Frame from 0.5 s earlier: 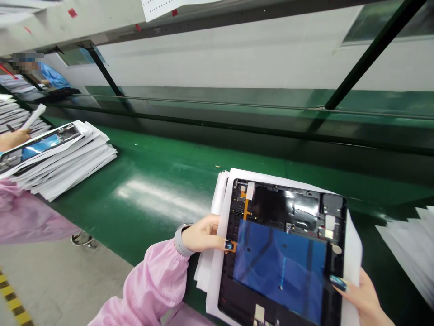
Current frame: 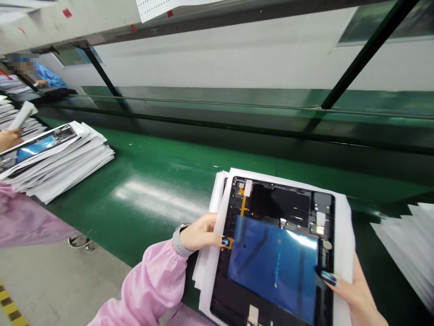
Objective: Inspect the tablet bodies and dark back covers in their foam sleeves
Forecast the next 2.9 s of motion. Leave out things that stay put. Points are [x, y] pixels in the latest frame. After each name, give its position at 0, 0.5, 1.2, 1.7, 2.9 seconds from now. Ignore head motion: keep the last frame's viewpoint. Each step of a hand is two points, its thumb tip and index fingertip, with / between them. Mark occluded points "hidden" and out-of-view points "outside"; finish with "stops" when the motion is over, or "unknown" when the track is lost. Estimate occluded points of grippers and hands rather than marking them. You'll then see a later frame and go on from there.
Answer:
open tablet body with blue panel on foam sleeve: [275, 257] [265, 259] [258, 250] [257, 247] [252, 236]
left hand: [231, 244]/[228, 240] [222, 246]/[239, 210] [220, 211]/[231, 200] [221, 206]/[230, 195] [219, 199]/[219, 186]
right hand: [315, 259]/[318, 229] [312, 257]/[313, 231] [308, 250]/[313, 224] [305, 245]/[306, 225] [306, 229]/[299, 211]

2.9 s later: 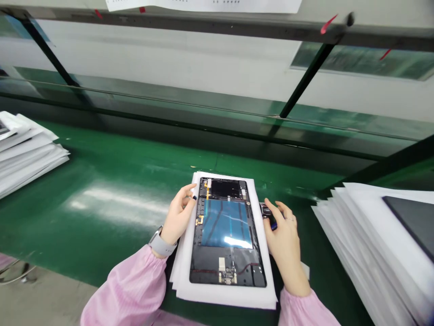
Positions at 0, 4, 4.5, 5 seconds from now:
open tablet body with blue panel on foam sleeve: [227, 228] [118, 201] stops
dark back cover on foam sleeve: hidden outside [345, 215] [268, 186]
left hand: [197, 197]/[196, 185] [236, 199]/[228, 208] [238, 203]/[239, 219] [212, 184]/[236, 188]

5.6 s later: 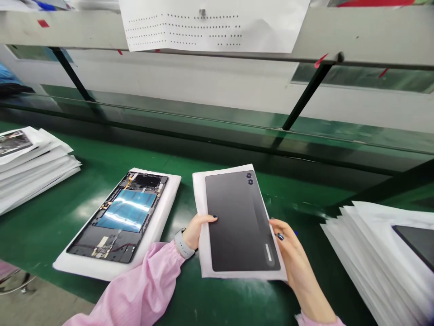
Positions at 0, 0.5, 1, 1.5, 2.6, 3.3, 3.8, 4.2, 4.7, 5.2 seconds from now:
dark back cover on foam sleeve: [239, 221] [244, 235] [241, 238] [243, 229] [240, 240] [250, 216] [261, 234] [270, 251] [241, 265] [249, 270]
left hand: [218, 220]/[221, 216] [220, 227]/[223, 222] [221, 218]/[227, 218] [219, 217]/[223, 219] [209, 213]/[237, 219] [211, 226]/[230, 227] unknown
right hand: [278, 232]/[273, 222] [268, 238]/[259, 231] [264, 237]/[256, 235] [276, 234]/[265, 216] [251, 243]/[245, 235] [266, 241]/[265, 226] unknown

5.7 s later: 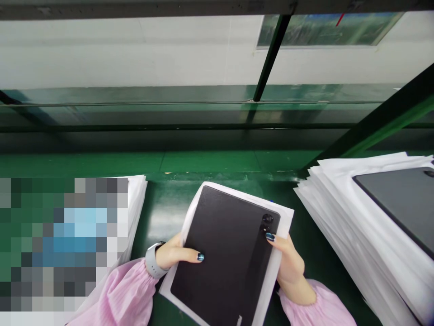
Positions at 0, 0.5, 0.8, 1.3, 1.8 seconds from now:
dark back cover on foam sleeve: [225, 258] [223, 261] [216, 261] [208, 219] [221, 204]
left hand: [202, 259]/[216, 236] [205, 262]/[218, 238] [197, 237]/[202, 243] [184, 206]/[194, 208] [192, 207]/[201, 208]
right hand: [266, 232]/[259, 217] [268, 210]/[251, 210] [269, 206]/[255, 206] [236, 225]/[246, 236] unknown

